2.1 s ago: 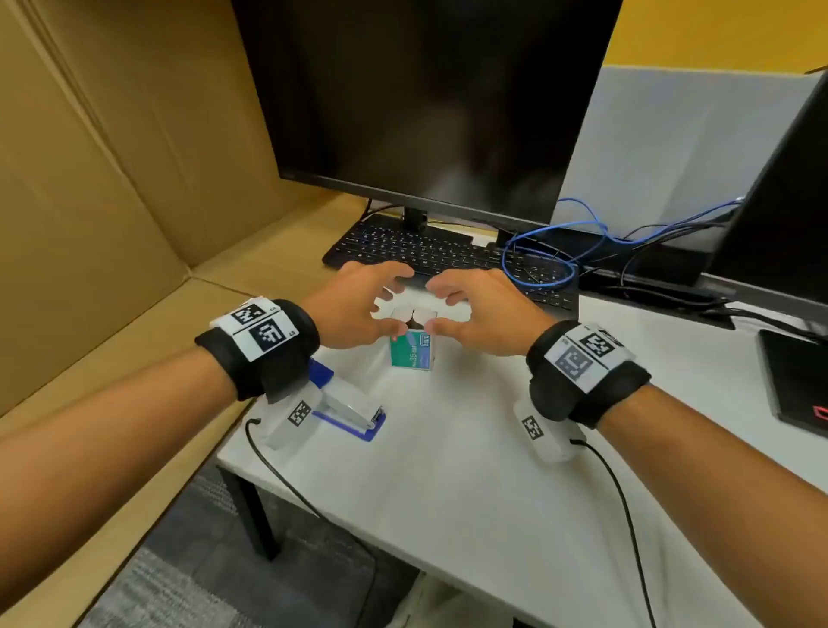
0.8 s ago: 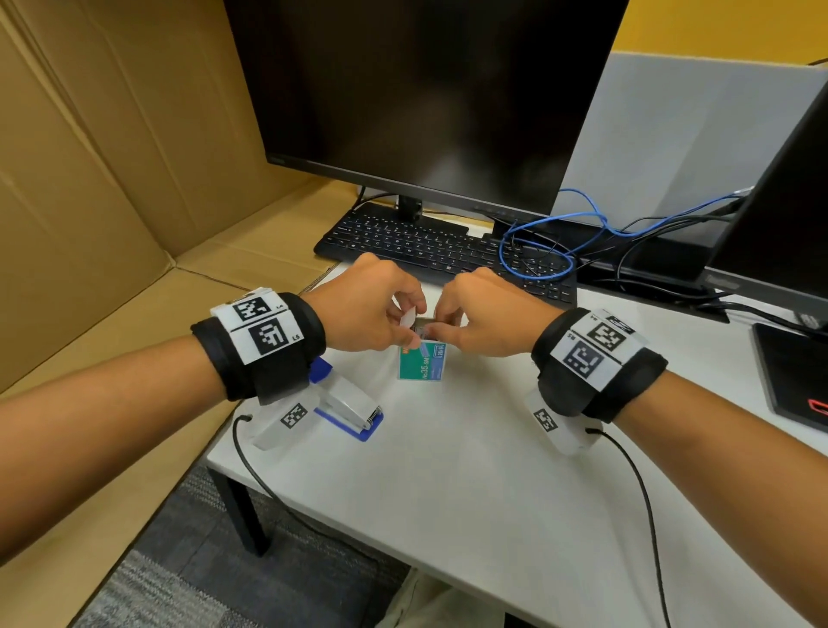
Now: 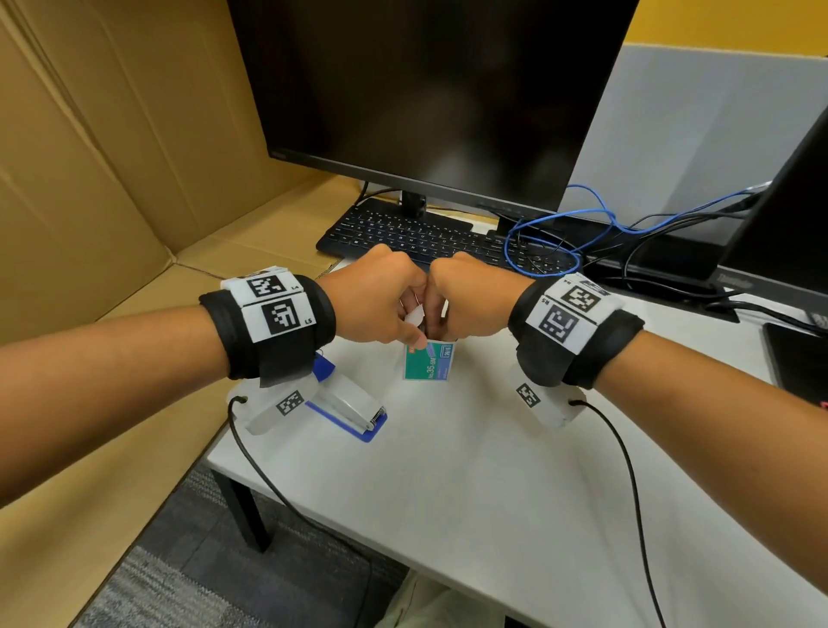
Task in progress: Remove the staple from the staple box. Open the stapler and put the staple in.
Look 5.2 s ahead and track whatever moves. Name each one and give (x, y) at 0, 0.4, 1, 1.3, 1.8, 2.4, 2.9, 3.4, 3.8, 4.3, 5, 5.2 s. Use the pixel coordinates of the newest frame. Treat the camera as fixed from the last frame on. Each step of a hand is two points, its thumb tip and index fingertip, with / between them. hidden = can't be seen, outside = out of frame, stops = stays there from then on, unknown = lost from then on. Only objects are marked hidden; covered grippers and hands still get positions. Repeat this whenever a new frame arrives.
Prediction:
blue and white stapler: (344, 400) (344, 400) (344, 400) (344, 400) (344, 400) (344, 400) (338, 394) (424, 438) (497, 459) (535, 428) (517, 423) (513, 423)
silver strip of staples: hidden hidden (490, 318) (490, 354) (465, 328) (439, 305) (443, 317) (496, 330) (560, 348) (582, 397) hidden hidden
small green staple box: (428, 357) (429, 355) (430, 353) (431, 354) (434, 352) (441, 345) stops
left hand: (429, 344)/(422, 311) (427, 342)/(426, 306) (421, 341)/(404, 330) (422, 341)/(412, 330) (431, 345)/(429, 317) (425, 319)/(422, 312) (311, 411)/(322, 379) (446, 461)/(484, 387) (504, 452)/(518, 430) (546, 418)/(538, 398) (505, 370)/(499, 364) (496, 366)/(494, 361)
right hand: (434, 331)/(429, 336) (440, 311)/(438, 310) (474, 287)/(462, 299) (466, 324)/(432, 324) (465, 309)/(446, 312) (438, 317)/(428, 299) (446, 323)/(442, 307) (496, 341)/(491, 324) (563, 359)/(539, 314) (595, 419)/(582, 429) (555, 435)/(561, 432) (551, 437)/(565, 431)

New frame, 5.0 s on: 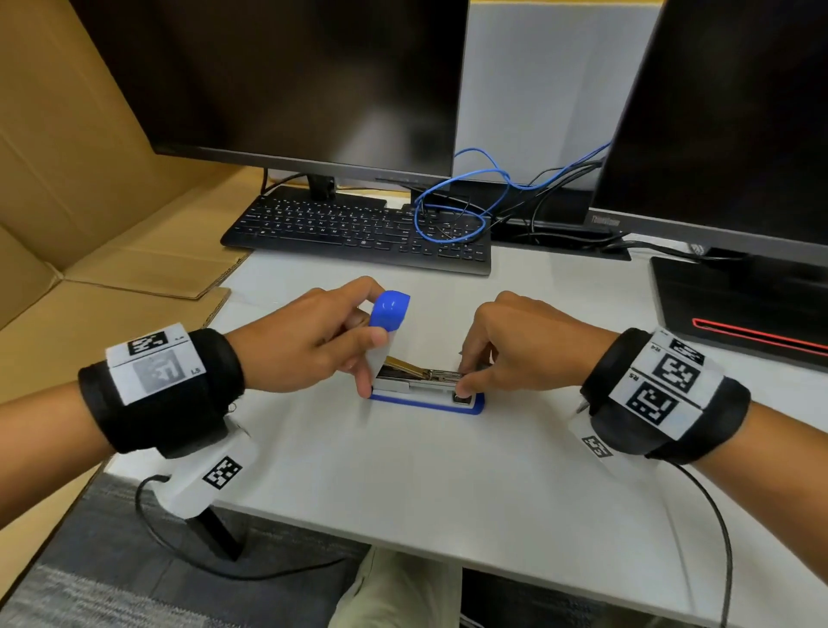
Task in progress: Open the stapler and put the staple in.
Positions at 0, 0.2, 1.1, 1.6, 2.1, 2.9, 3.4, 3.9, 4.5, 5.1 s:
blue and white stapler: (417, 381) (414, 382) (391, 383) (391, 384) (407, 391) (409, 392) (409, 392) (411, 395) (411, 395) (424, 395)
silver strip of staples: hidden hidden hidden hidden hidden (445, 349) (434, 354) (435, 366) stops
left hand: (389, 332)/(387, 328) (383, 330)/(383, 326) (307, 368)/(300, 351) (325, 400)/(344, 366) (369, 373)/(417, 370) (351, 368)/(416, 377) (351, 370)/(414, 378) (354, 372)/(415, 379) (411, 368)/(419, 342) (426, 374)/(415, 376)
right hand: (451, 385)/(460, 383) (448, 388)/(464, 381) (447, 391)/(459, 378) (447, 390)/(459, 375) (451, 385)/(462, 375) (443, 351)/(415, 333) (442, 347)/(418, 351) (433, 376)/(428, 362) (431, 383)/(433, 367) (448, 373)/(450, 365)

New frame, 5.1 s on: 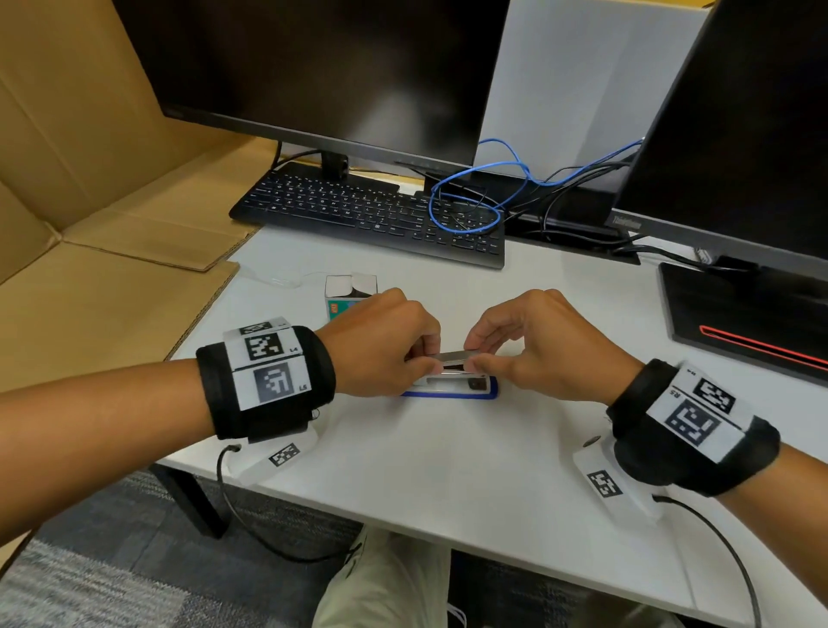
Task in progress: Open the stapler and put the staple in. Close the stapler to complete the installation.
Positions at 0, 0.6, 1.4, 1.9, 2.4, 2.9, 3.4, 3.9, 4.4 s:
blue and white stapler: (440, 383) (439, 385) (438, 385) (412, 376) (412, 375) (416, 367) (430, 359) (453, 372) (430, 376)
left hand: (444, 363)/(432, 364) (447, 370)/(439, 369) (440, 377)/(433, 364) (353, 394)/(357, 364) (338, 369)/(347, 346) (391, 341)/(405, 288) (428, 344)/(421, 323) (449, 364)/(450, 350) (420, 374)/(420, 357)
right hand: (467, 363)/(468, 355) (466, 371)/(469, 365) (454, 378)/(442, 370) (464, 377)/(460, 375) (467, 375)/(461, 375) (464, 376)/(457, 375) (473, 379)/(455, 371) (481, 359)/(469, 312) (457, 358)/(444, 357)

